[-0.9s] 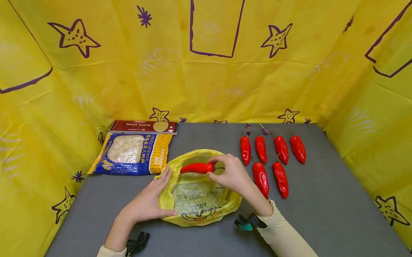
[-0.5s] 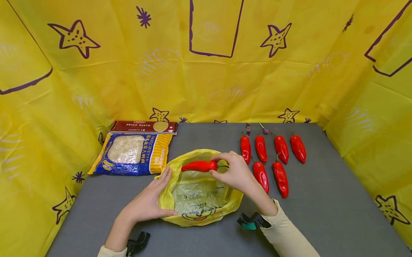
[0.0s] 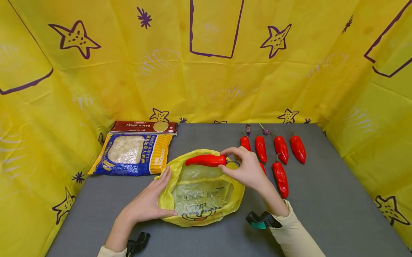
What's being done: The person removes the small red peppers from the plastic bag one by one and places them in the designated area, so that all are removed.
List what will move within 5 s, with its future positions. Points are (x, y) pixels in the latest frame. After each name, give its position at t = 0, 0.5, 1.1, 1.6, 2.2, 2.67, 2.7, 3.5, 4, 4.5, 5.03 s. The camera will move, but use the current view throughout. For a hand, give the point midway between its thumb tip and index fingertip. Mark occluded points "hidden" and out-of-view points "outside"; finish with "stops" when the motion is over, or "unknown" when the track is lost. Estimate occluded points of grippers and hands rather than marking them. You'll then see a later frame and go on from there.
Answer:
small red pepper: (207, 160) (216, 153) (241, 151) (261, 145) (286, 155) (301, 164) (302, 165) (302, 174) stops
right hand: (218, 163) (230, 156) (253, 147) (275, 142) (295, 142) (307, 147) (307, 148) (301, 157) (299, 160) stops

